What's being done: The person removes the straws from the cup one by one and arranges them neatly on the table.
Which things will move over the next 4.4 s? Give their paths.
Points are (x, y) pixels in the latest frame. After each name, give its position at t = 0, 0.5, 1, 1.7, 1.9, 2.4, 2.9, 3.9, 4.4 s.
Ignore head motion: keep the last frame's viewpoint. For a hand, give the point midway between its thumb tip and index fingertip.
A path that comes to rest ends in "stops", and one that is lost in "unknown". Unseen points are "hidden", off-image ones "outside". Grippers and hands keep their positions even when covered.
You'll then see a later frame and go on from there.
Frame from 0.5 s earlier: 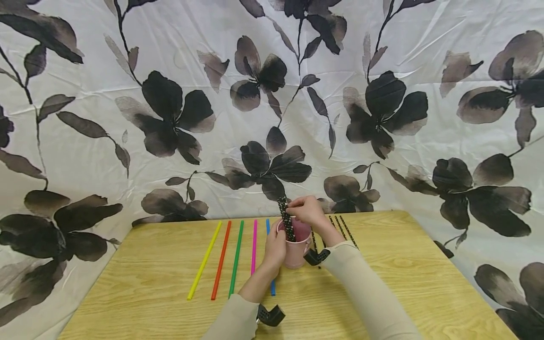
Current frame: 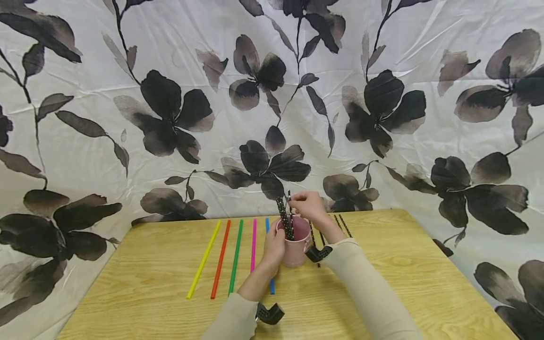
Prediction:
black straw with pale metallic markings: (292, 214) (308, 192) (349, 203) (358, 223) (358, 227) (359, 232) (357, 235) stops
right hand: (282, 201) (308, 172) (339, 179) (343, 206) (343, 210) (342, 215) stops

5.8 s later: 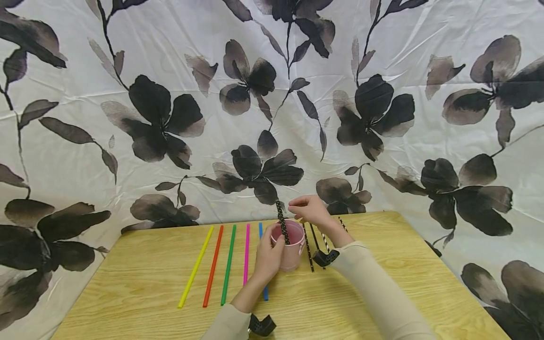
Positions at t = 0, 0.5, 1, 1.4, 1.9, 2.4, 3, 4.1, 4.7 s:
black straw with small white speckles: hidden hidden (284, 222) (290, 216) (303, 195) (330, 189) (350, 205) (358, 230) (358, 234)
right hand: (281, 206) (273, 208) (273, 210) (280, 200) (298, 172) (319, 164) (333, 180) (342, 210) (343, 218)

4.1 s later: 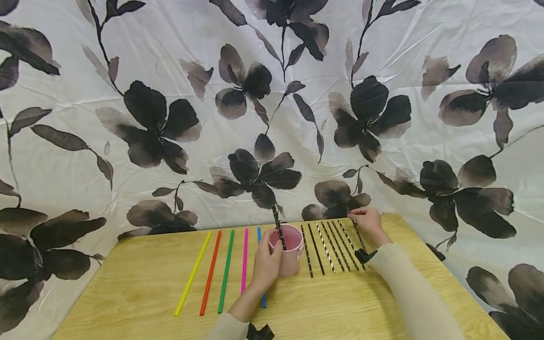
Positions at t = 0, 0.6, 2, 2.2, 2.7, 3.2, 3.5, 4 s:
right hand: (341, 212) (342, 221) (339, 225) (339, 225) (339, 225) (340, 224) (339, 217) (309, 202)

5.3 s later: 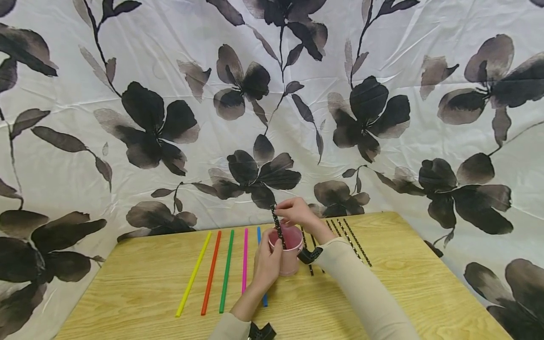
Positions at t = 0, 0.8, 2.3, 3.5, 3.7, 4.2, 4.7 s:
black straw with pale pattern: (280, 228) (291, 215) (364, 227) (366, 240) stops
right hand: (267, 210) (281, 187) (344, 198) (347, 219) (346, 220) stops

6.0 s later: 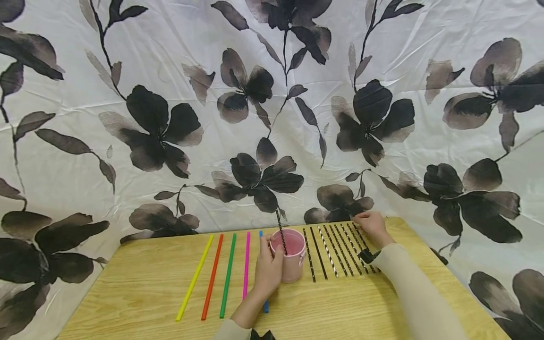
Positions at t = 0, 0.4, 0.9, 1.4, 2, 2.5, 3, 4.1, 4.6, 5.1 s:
black straw with fine dots: (281, 232) (281, 232) (281, 232) (281, 232) (282, 233) (282, 232) (285, 225) (322, 209) (345, 226) (360, 235)
right hand: (345, 217) (333, 197) (297, 200) (274, 213) (269, 218) (268, 219) (272, 206) (305, 185) (324, 198) (338, 207)

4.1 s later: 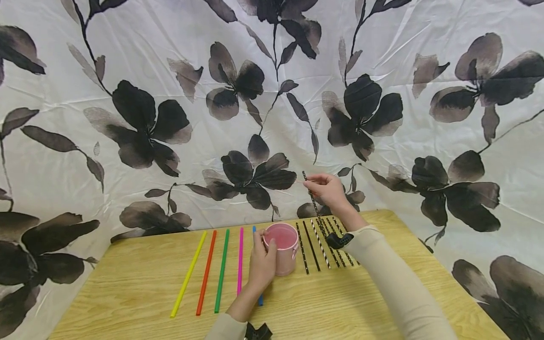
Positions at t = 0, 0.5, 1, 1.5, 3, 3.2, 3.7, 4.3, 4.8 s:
black straw with fine dots: (314, 204) (337, 220) (351, 229) (359, 231) (363, 236) stops
right hand: (298, 181) (316, 193) (330, 202) (337, 206) (344, 218) stops

